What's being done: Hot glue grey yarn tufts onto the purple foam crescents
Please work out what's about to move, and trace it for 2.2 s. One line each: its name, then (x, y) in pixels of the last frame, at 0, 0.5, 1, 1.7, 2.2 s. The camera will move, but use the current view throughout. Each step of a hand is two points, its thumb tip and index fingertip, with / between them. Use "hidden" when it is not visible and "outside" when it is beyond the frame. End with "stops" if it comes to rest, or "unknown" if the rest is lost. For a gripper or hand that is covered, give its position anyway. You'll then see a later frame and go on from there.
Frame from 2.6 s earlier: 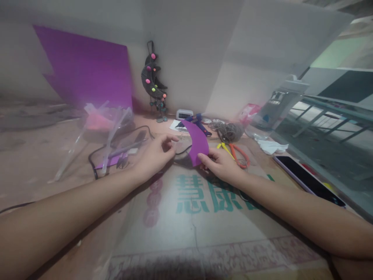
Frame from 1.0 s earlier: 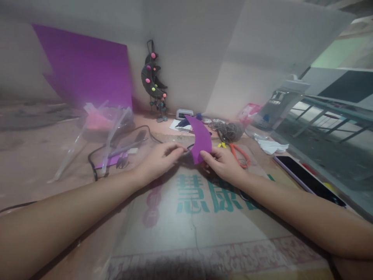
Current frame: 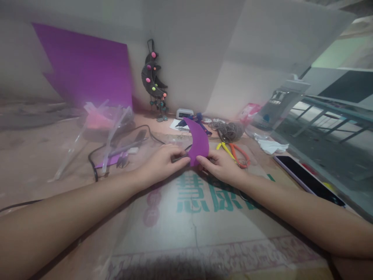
purple foam crescent: (200, 141) (200, 141) (202, 138) (200, 138) (206, 134)
left hand: (189, 159)/(185, 165) (191, 161)/(183, 167) (181, 146)/(182, 146) (182, 148)/(183, 146) (178, 146)/(183, 145)
right hand: (197, 157)/(199, 167) (197, 157)/(199, 167) (201, 152)/(202, 163) (200, 153)/(202, 165) (205, 150)/(206, 161)

